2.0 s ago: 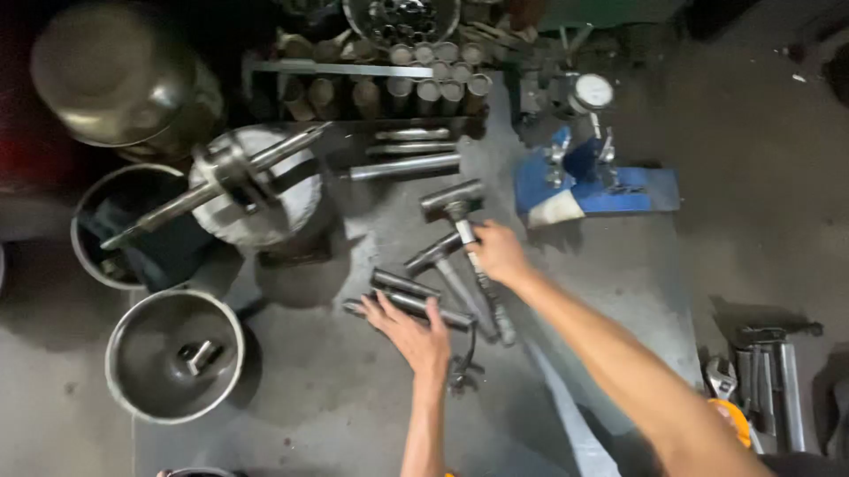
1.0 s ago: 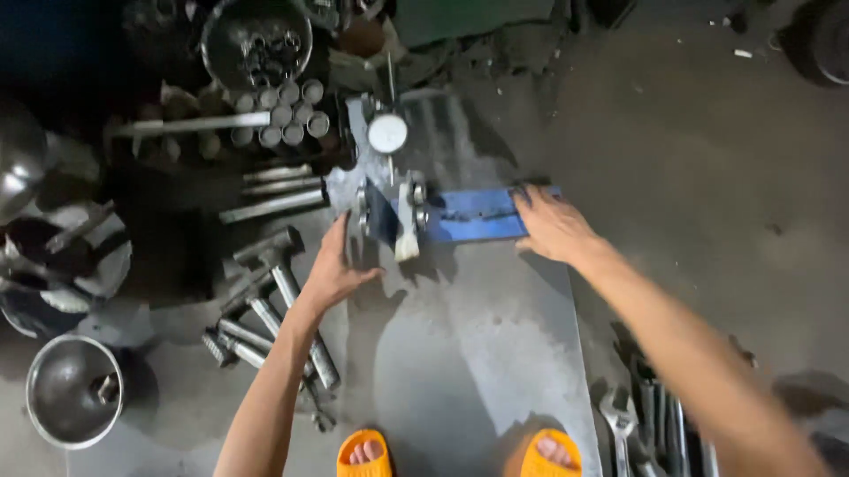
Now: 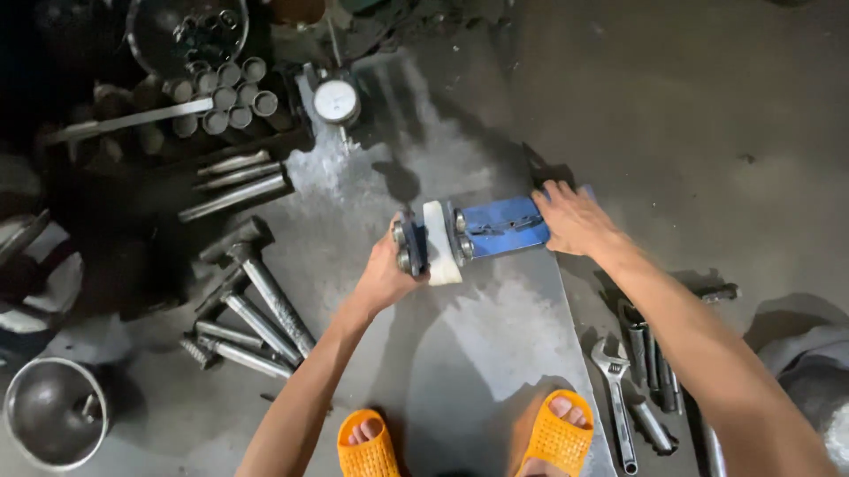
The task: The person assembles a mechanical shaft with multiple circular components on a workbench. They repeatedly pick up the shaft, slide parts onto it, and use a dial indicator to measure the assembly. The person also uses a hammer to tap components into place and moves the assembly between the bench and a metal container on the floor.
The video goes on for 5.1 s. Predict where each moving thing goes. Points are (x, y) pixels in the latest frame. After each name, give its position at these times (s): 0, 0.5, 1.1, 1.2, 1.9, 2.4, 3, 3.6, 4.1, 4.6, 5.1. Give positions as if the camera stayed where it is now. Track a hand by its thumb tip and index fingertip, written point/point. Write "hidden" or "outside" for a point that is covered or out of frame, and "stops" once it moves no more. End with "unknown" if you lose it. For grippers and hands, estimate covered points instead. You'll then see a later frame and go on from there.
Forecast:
blue truing stand: (488, 231) (504, 238) (518, 225) (520, 223) (521, 220) (502, 220) (493, 227) stops
white paper piece: (440, 244) (433, 254) (371, 266) (389, 258) (352, 260) stops
steel crankshaft with connecting rod: (16, 258) (16, 258) (16, 258) (16, 258) (16, 258) (16, 258) (425, 239) (427, 237) (425, 234) (432, 234) (426, 238)
left hand: (431, 281)/(407, 222) (471, 281)/(441, 276) (344, 318)/(336, 255) (362, 305)/(354, 244) (40, 324)/outside outside (411, 244)/(403, 225) (436, 290)/(446, 266) (414, 296)/(405, 271) (385, 246)/(385, 239) (382, 246)/(383, 242)
right hand: (555, 244)/(537, 195) (473, 262)/(476, 278) (495, 224)/(504, 246) (493, 220)/(501, 235) (568, 206)/(581, 201) (536, 230)/(536, 242) (495, 205)/(492, 202) (495, 220)/(492, 216) (527, 233)/(525, 240) (517, 222)/(518, 235) (525, 221)/(519, 209)

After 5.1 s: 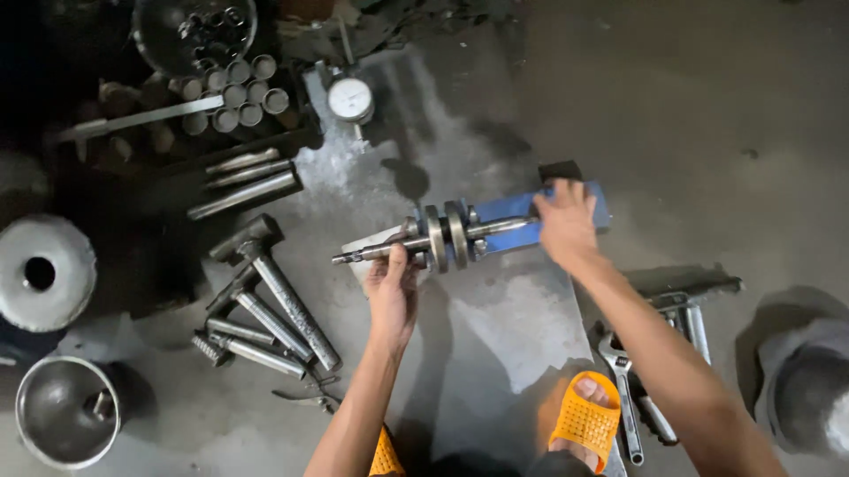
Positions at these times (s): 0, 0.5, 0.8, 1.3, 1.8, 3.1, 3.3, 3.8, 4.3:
left hand: (400, 244)/(400, 240) (393, 248)/(398, 247) (393, 244)/(399, 240) (395, 243)/(396, 247) (400, 246)/(399, 245) (435, 262)/(404, 230) (437, 263)/(405, 230) (439, 263)/(407, 232) (428, 259)/(401, 235)
right hand: (543, 216)/(537, 203) (482, 236)/(471, 218) (478, 256)/(470, 214) (464, 258)/(456, 216) (470, 262)/(457, 207) (503, 231)/(505, 214) (508, 209)/(518, 231) (515, 219)/(511, 215) (497, 248)/(505, 212)

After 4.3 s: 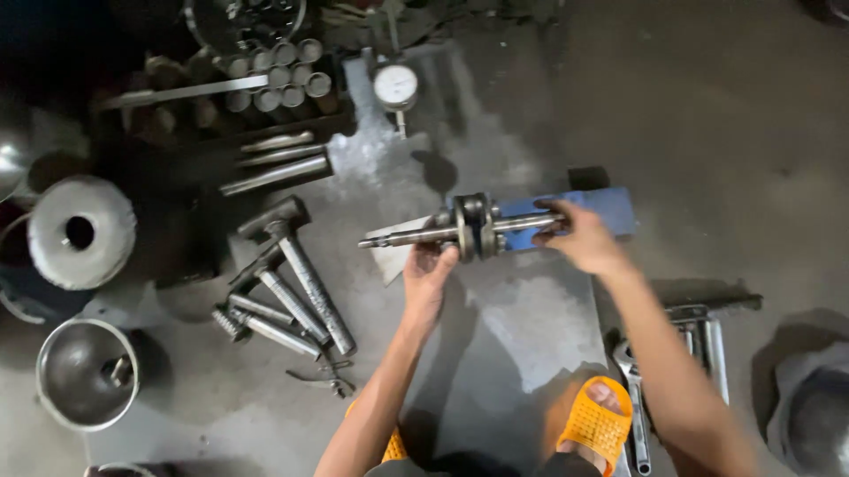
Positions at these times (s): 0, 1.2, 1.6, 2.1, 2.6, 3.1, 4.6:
left hand: (461, 253)/(435, 227) (457, 251)/(437, 224) (459, 252)/(437, 226) (458, 252)/(437, 226) (456, 245)/(438, 227) (458, 246)/(441, 228) (463, 252)/(451, 236)
right hand: (531, 248)/(540, 213) (535, 194)/(536, 193) (541, 207)/(541, 223) (550, 203)/(547, 226) (541, 234)/(544, 210) (541, 227)/(544, 218) (546, 210)/(545, 224)

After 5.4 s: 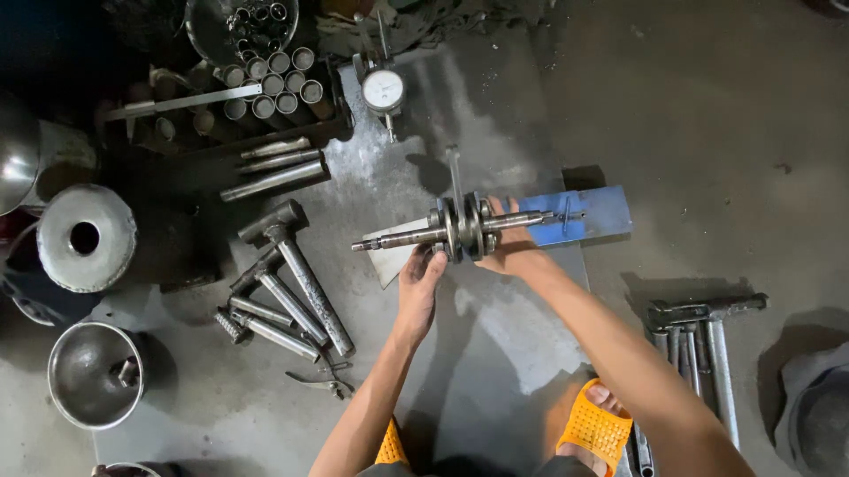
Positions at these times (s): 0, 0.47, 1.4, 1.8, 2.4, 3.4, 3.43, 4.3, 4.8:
right hand: (476, 252)/(470, 221) (480, 258)/(474, 227) (520, 208)/(526, 225) (523, 231)/(524, 209) (527, 229)/(528, 211) (527, 235)/(529, 204) (529, 234)/(531, 202) (531, 211)/(540, 218) (596, 211)/(607, 216)

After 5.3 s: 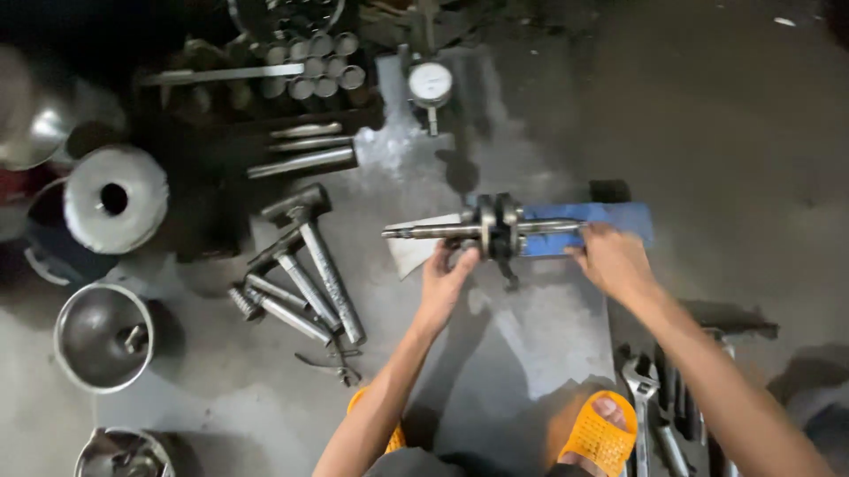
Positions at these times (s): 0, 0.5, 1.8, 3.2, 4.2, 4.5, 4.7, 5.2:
white paper piece: (417, 244) (438, 229) (426, 211) stops
dial indicator on stand: (430, 82) (430, 82) (463, 108) (413, 186) (418, 187) (420, 191) (412, 178) (415, 183)
left hand: (480, 252)/(467, 231) (446, 261)/(441, 215) (454, 133)/(427, 81) (413, 182)/(406, 133) (412, 201)/(397, 186) (404, 180)/(413, 190) (390, 172)/(406, 177) (427, 164)/(433, 167)
right hand: (573, 258)/(588, 250) (470, 320)/(473, 304) (568, 262)/(579, 193) (506, 271)/(506, 220) (451, 244)/(445, 212) (458, 250)/(457, 224) (456, 246)/(451, 218) (452, 239)/(451, 215)

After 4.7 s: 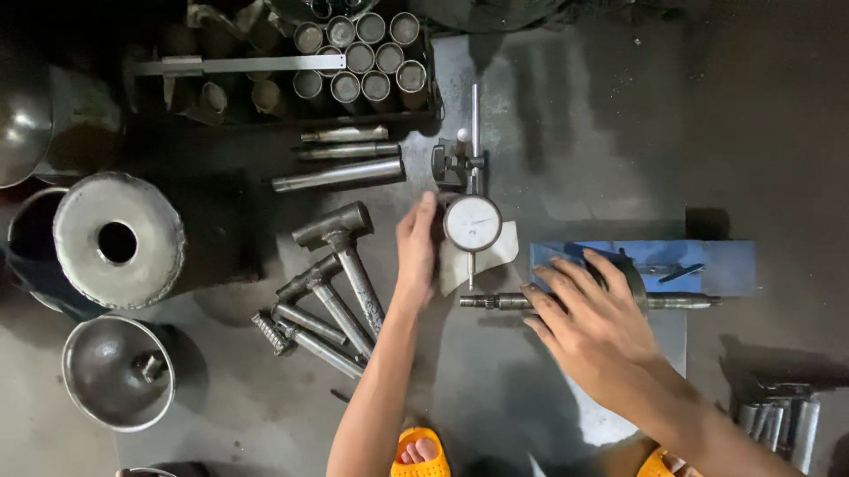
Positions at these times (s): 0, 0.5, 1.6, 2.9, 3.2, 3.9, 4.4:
steel crankshaft with connecting rod: (598, 294) (599, 297) (570, 295) (601, 301) stops
dial indicator on stand: (472, 223) (473, 225) (414, 225) (463, 232) stops
left hand: (432, 198)/(447, 198) (478, 186)/(485, 190) (405, 208)/(415, 208) (446, 195)/(435, 140) (443, 200)/(436, 140) (445, 200)/(437, 140) (462, 256)/(435, 222)
right hand: (533, 320)/(527, 285) (534, 321)/(534, 290) (691, 278)/(687, 260) (682, 289)/(676, 300) (678, 309)/(673, 303) (680, 316)/(673, 297) (683, 294)/(671, 304)

